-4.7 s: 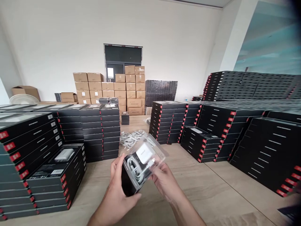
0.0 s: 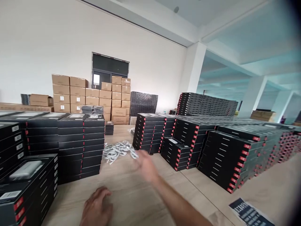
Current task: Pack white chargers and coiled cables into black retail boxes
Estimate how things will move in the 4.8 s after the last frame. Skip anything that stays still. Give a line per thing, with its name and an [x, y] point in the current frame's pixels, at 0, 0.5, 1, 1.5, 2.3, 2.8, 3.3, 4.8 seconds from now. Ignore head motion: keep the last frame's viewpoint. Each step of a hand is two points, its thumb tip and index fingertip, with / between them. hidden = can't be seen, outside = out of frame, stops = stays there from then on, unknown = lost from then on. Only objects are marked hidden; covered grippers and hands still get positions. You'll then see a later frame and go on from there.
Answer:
black retail box: [177, 144] [171, 148] [100, 198] [99, 190] [98, 208] [91, 206] [101, 200] [68, 215]
clear tray with white charger: hidden hidden hidden hidden hidden hidden [126, 179] [116, 222]
left hand: [109, 202]/[110, 195] [111, 195]/[112, 196] [95, 181]/[94, 176] [105, 194]/[92, 169] [103, 210]/[115, 183] [99, 203]/[110, 176] [103, 206]/[108, 177] [104, 182]/[110, 176]
right hand: [137, 160]/[134, 150] [169, 154]/[166, 150] [104, 203]/[109, 174] [101, 211]/[98, 192] [120, 199]/[116, 186] unknown

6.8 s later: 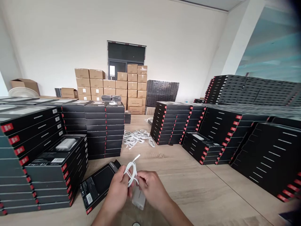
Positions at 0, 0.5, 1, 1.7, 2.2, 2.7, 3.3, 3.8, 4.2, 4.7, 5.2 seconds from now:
coiled white cable: [131, 173] [131, 177] [131, 178] [132, 180] [134, 175] [133, 180] [135, 187] [135, 179] [135, 178] [136, 174] [161, 174]
left hand: [133, 168]/[133, 175] [131, 174]/[132, 178] [127, 177]/[132, 176] [121, 171]/[126, 167] [129, 175]/[131, 176] [130, 170]/[131, 181] [132, 172]/[131, 190] [131, 168]/[135, 180] [130, 166]/[133, 175] [133, 167]/[136, 172] [128, 214]/[129, 205]
right hand: [138, 177]/[136, 187] [138, 172]/[134, 176] [139, 173]/[133, 175] [142, 178]/[141, 174] [144, 171]/[145, 176] [145, 175]/[145, 180] [143, 172]/[144, 178] [142, 171]/[140, 175] [137, 176]/[137, 178] [138, 176]/[135, 158] [163, 155]/[160, 162]

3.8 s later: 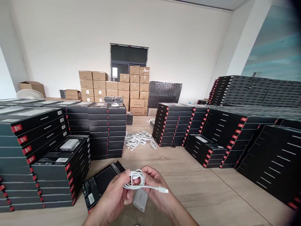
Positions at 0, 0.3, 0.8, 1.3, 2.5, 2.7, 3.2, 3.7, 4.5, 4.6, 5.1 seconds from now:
clear tray with white charger: [140, 202] [140, 202] [140, 202] [140, 202] [132, 164] [129, 163] [132, 167] [123, 172] [129, 174] [129, 174] [130, 178]
coiled white cable: [136, 180] [136, 179] [136, 175] [162, 176] [138, 176] [136, 174] [135, 181] [129, 184] [135, 186] [135, 188] [134, 192]
left hand: [132, 169]/[136, 181] [131, 167]/[134, 176] [134, 168]/[137, 173] [129, 215]/[130, 206] [133, 170]/[129, 169] [130, 169]/[126, 168] [134, 171]/[130, 171] [125, 170]/[123, 157] [135, 174]/[126, 156] [135, 175]/[127, 156] [134, 177]/[128, 159]
right hand: [143, 173]/[141, 176] [137, 177]/[138, 179] [139, 177]/[136, 159] [164, 157]/[161, 164] [150, 168]/[145, 153] [149, 184]/[142, 158] [139, 173]/[134, 163] [143, 169]/[138, 165] [141, 166]/[141, 159] [139, 169]/[136, 160] [140, 169]/[133, 165]

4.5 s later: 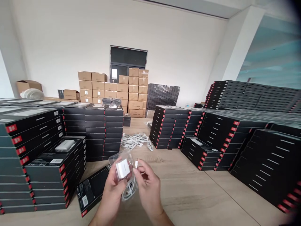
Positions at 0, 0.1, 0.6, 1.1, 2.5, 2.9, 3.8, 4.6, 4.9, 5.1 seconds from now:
black retail box: [93, 188] [93, 188] [93, 188] [93, 188] [93, 188] [93, 188] [101, 181] [104, 185] [115, 184] [123, 185]
clear tray with white charger: [124, 175] [124, 175] [125, 179] [125, 182] [117, 176] [125, 166] [141, 166] [135, 164] [134, 170] [138, 170]
coiled white cable: [129, 188] [129, 189] [128, 194] [127, 196] [120, 189] [125, 179] [135, 169] [125, 170] [126, 179] hidden
left hand: [129, 175]/[122, 157] [129, 176]/[123, 158] [128, 178]/[124, 161] [126, 181]/[126, 163] [115, 179]/[114, 154] [126, 180]/[121, 163] [115, 182]/[111, 161] [115, 186]/[119, 157] [118, 191]/[122, 158] [121, 200]/[126, 160]
right hand: [135, 168]/[136, 161] [134, 170]/[131, 161] [135, 170]/[128, 166] [132, 173]/[127, 169] [130, 175]/[131, 158] [131, 177]/[130, 167] [153, 162]/[153, 158] [147, 165]/[150, 152] [153, 161]/[145, 153] [149, 166]/[144, 158]

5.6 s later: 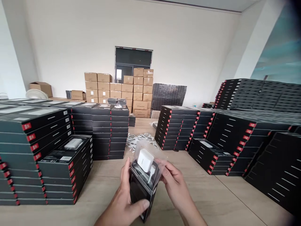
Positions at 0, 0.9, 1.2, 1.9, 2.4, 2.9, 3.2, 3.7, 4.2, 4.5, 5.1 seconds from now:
black retail box: [142, 191] [140, 187] [141, 187] [140, 191] [140, 191] [134, 183] [104, 153] [65, 144] [67, 142] stops
clear tray with white charger: [145, 165] [140, 191] [141, 187] [140, 191] [140, 189] [133, 172] hidden hidden hidden hidden hidden
black retail box: [210, 148] [210, 148] [210, 148] [210, 148] [210, 148] [210, 148] [210, 148] [210, 148] [210, 148] [215, 150] [120, 170]
left hand: [145, 200]/[128, 160] [134, 182]/[140, 171] [132, 176]/[131, 166] [129, 179]/[135, 175] [131, 178]/[134, 174] [114, 159]/[117, 153] [116, 163]/[120, 161] unknown
right hand: [159, 164]/[154, 160] [152, 168]/[147, 161] [153, 174]/[154, 170] [150, 178]/[145, 174] [151, 181]/[144, 176] [144, 173]/[145, 156] [111, 146]/[116, 137] [56, 168]/[64, 140] [123, 157]/[120, 148] [211, 155]/[207, 145] [123, 191]/[113, 184]

